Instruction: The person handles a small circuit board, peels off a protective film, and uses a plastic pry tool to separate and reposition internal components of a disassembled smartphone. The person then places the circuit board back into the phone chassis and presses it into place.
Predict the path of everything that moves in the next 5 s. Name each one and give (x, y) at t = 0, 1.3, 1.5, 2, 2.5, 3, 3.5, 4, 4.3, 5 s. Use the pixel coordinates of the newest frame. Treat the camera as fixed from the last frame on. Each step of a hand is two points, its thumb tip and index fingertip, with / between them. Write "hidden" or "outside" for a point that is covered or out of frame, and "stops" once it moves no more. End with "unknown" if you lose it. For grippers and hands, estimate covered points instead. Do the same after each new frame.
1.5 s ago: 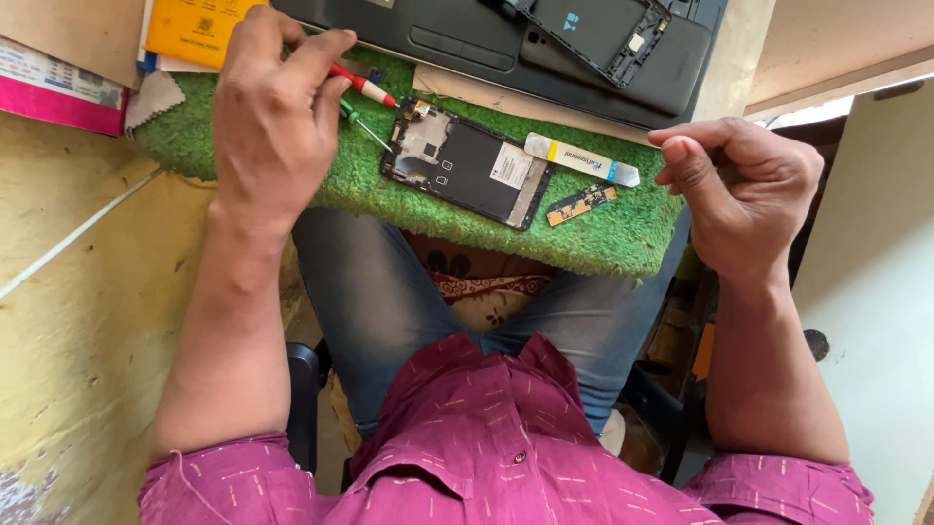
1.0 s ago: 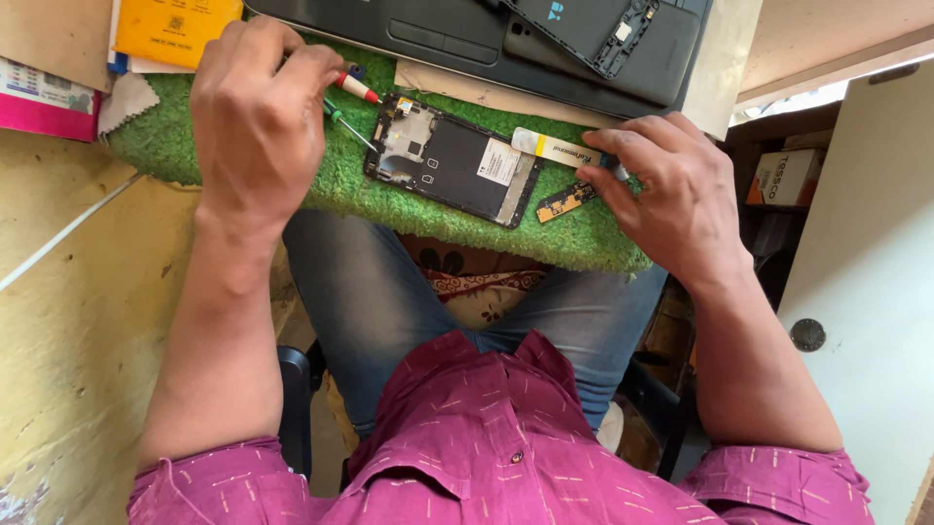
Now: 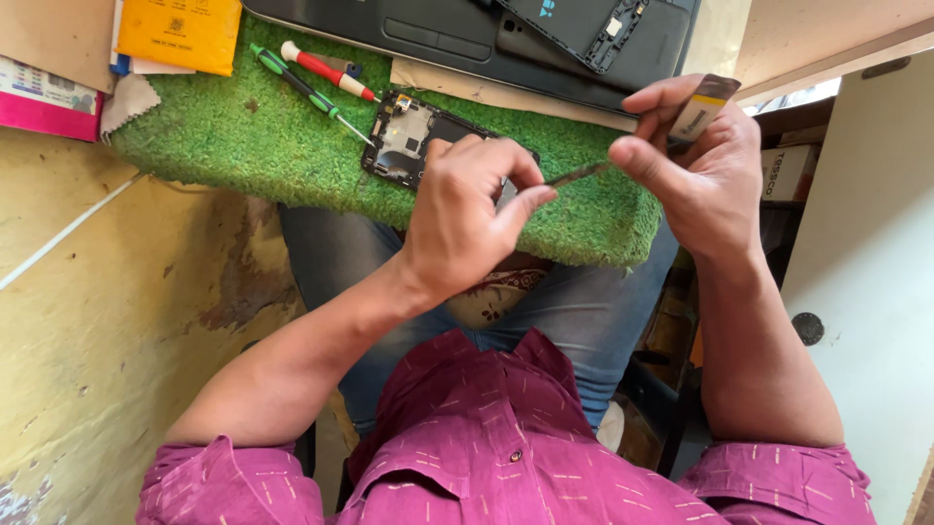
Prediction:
small black and gold circuit board: (575, 175) (574, 182) (565, 192) (565, 201) (548, 211) (533, 222) (529, 235) (528, 240) stops
flat metal pry tool with yellow and blue stripes: (696, 117) (700, 135) (687, 148) (681, 157) (657, 169) (648, 195) (588, 208) (575, 230) (578, 235) (582, 228)
left hand: (548, 197)/(530, 186) (538, 205)/(533, 200) (533, 196)/(543, 185) (548, 249)/(546, 189) (535, 239)/(535, 194) (521, 243)/(518, 189) (511, 247)/(511, 195) (515, 241)/(519, 201) (514, 241)/(525, 213) (515, 235)/(536, 216)
right hand: (612, 149)/(635, 114) (635, 153)/(637, 150) (601, 162)/(607, 150) (607, 169)/(612, 162) (589, 198)/(588, 192) (577, 222)/(584, 209) (584, 215)/(567, 176) (578, 241)/(555, 208) (578, 244)/(559, 213) (591, 233)/(573, 200)

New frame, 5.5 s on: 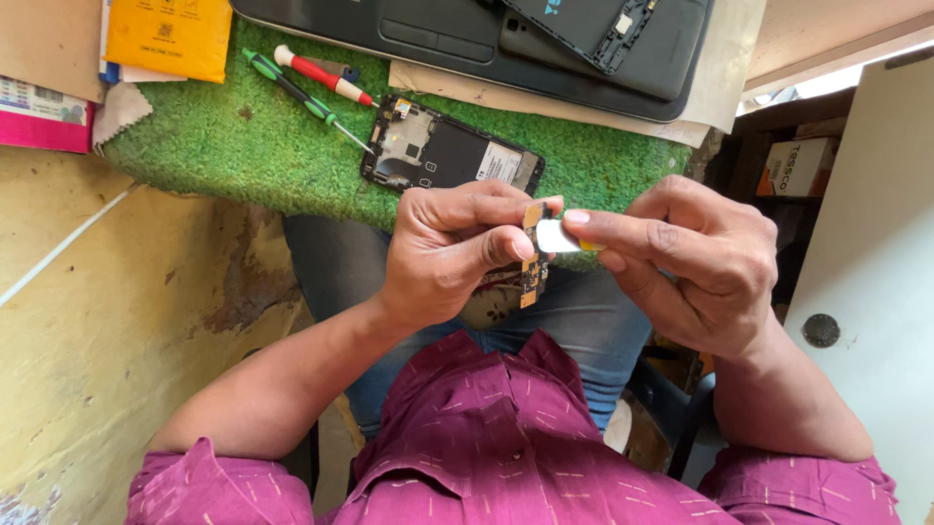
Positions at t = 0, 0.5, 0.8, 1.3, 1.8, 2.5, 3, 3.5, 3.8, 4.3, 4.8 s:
small black and gold circuit board: (533, 257) (534, 256) (535, 257) (537, 262) (534, 266) (536, 203) (538, 208) (539, 211) (538, 211) (538, 210) (559, 215)
flat metal pry tool with yellow and blue stripes: (593, 239) (592, 237) (597, 229) (596, 240) (591, 233) (605, 200) (569, 223) (589, 192) (586, 186) (595, 161) (636, 148)
left hand: (525, 246)/(541, 226) (523, 244)/(539, 231) (525, 245)/(544, 221) (528, 250)/(549, 224) (528, 257)/(542, 228) (540, 224)/(550, 185) (534, 230)/(539, 210) (537, 228)/(543, 221) (538, 230)/(543, 219) (541, 229)/(548, 223) (558, 264)/(565, 180)
right hand: (599, 244)/(583, 211) (597, 239)/(580, 208) (606, 234)/(594, 202) (600, 245)/(585, 213) (589, 236)/(584, 202) (585, 202)/(616, 184) (564, 230)/(588, 237) (581, 201)/(610, 217) (582, 200)/(624, 225) (591, 169)/(632, 206) (601, 170)/(604, 184)

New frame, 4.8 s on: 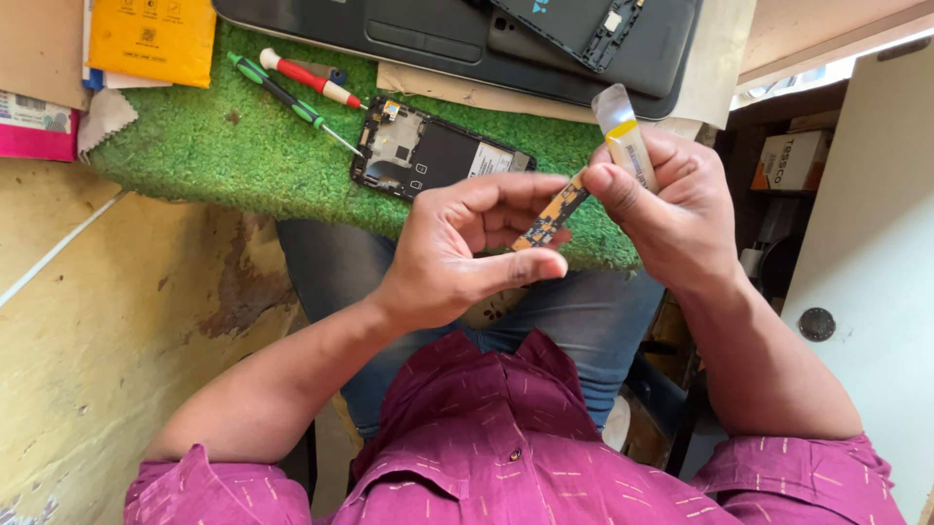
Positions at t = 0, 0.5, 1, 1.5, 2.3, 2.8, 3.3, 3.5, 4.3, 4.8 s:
small black and gold circuit board: (552, 214) (559, 235) (535, 216) (527, 215) (451, 140) (255, 79) (193, 97) (201, 114) (434, 179) (466, 195)
flat metal pry tool with yellow and blue stripes: (628, 146) (618, 154) (574, 270) (593, 179) (610, 133) (565, 153) (545, 134) (567, 143) stops
left hand: (551, 264)/(557, 180) (544, 307)/(571, 184) (529, 297)/(540, 162) (520, 296)/(533, 157) (474, 186)/(442, 100) (298, 103)/(270, 87) (238, 106)/(196, 98) (240, 124)/(202, 122) (458, 190)/(425, 173) (487, 206)/(462, 188)
right hand: (594, 169)/(596, 182) (600, 180)/(590, 181) (573, 284)/(587, 282) (592, 191)/(600, 204) (615, 143)/(608, 136) (564, 159)/(568, 117) (531, 158)/(543, 122) (475, 185)/(463, 158) (378, 48)/(377, 42) (572, 193)/(577, 186)

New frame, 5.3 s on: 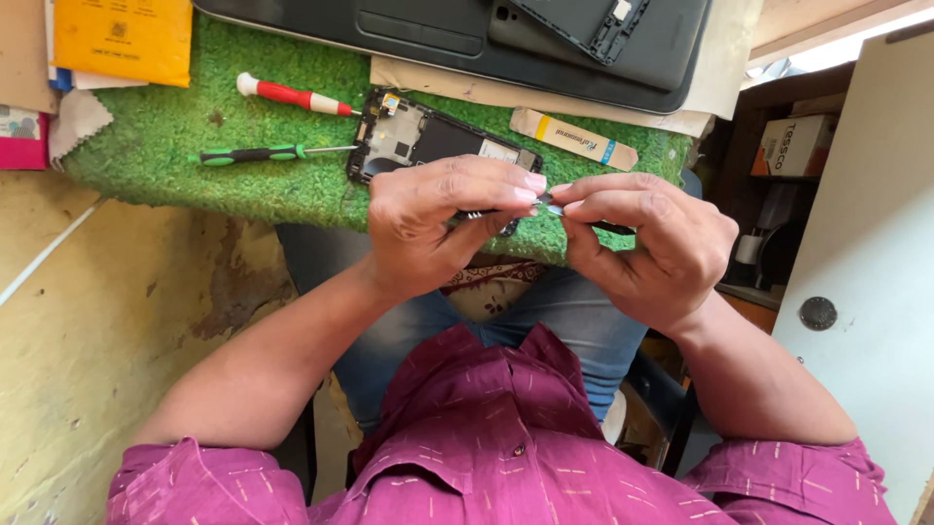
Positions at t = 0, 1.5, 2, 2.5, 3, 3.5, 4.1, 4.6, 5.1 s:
small black and gold circuit board: (501, 211) (514, 223) (517, 226) (512, 222) (513, 223) (515, 225) (513, 232) (517, 235) (517, 220)
thin dark metal blade: (591, 220) (592, 221) (590, 226) (586, 212) (587, 215) (588, 214) (584, 198) (598, 201) (571, 223)
left hand: (518, 210)/(523, 194) (534, 226)/(535, 210) (536, 229)/(539, 212) (537, 227)/(534, 210) (537, 227)/(534, 210) (536, 230)/(533, 213) (514, 239)/(531, 228) (538, 249)/(536, 197) (535, 245)/(532, 196)
right hand: (566, 205)/(579, 200) (566, 215)/(579, 204) (559, 217)/(578, 208) (560, 222)/(573, 206) (559, 221)/(575, 206) (560, 226)/(570, 213) (570, 212)/(571, 200) (580, 217)/(589, 206) (585, 215)/(593, 208)

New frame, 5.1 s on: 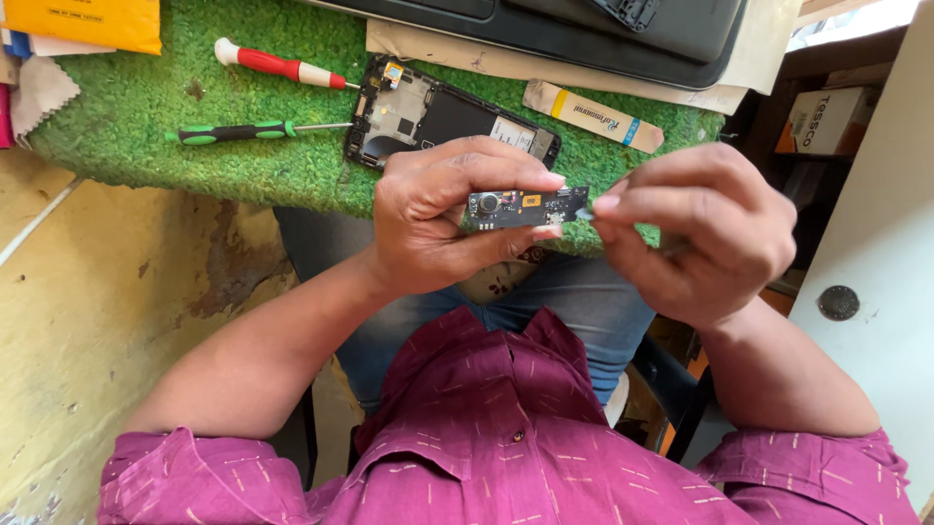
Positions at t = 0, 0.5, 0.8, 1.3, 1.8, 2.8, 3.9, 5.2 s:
thin dark metal blade: (588, 214) (578, 217) (567, 225) (570, 227) (563, 232) (561, 231) (561, 226) (623, 193)
left hand: (546, 233)/(545, 181) (545, 236)/(545, 184) (541, 235)/(544, 181) (542, 238)/(546, 184) (535, 234)/(539, 187) (534, 236)/(534, 189) (533, 235)/(534, 187) (528, 224)/(532, 163)
right hand: (601, 201)/(611, 195) (591, 205)/(597, 211) (580, 222)/(574, 227) (581, 213)/(591, 212) (575, 216)/(587, 216) (573, 221)/(584, 217) (571, 218)/(586, 213) (592, 204)/(603, 194)

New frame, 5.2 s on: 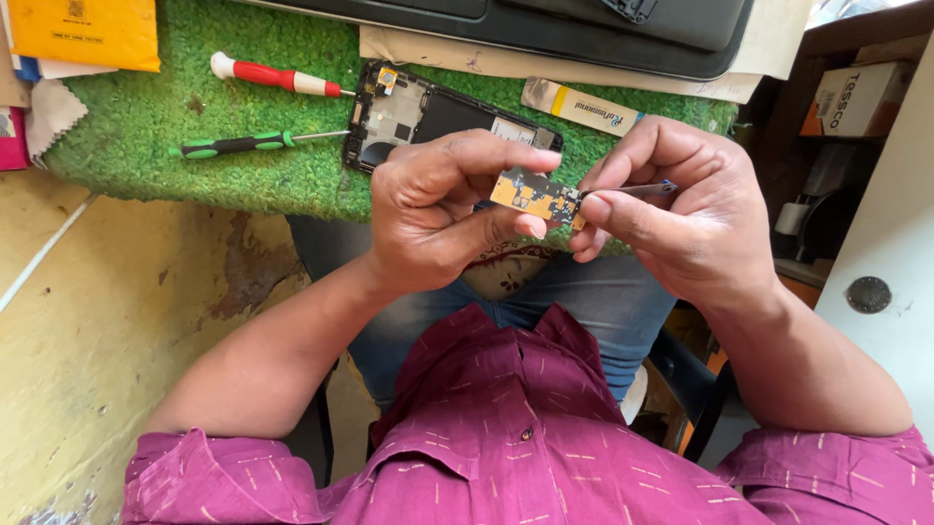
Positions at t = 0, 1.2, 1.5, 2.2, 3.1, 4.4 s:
small black and gold circuit board: (540, 198) (553, 213) (550, 210) (543, 199) (567, 195) (568, 195)
thin dark metal blade: (630, 190) (562, 197) (561, 194) (554, 193) (555, 209) (555, 199)
left hand: (531, 225)/(534, 163) (546, 222)/(564, 172) (547, 220)/(558, 177) (542, 210)/(557, 169) stops
right hand: (599, 202)/(610, 191) (584, 211)/(579, 193) (581, 216)/(583, 197) stops

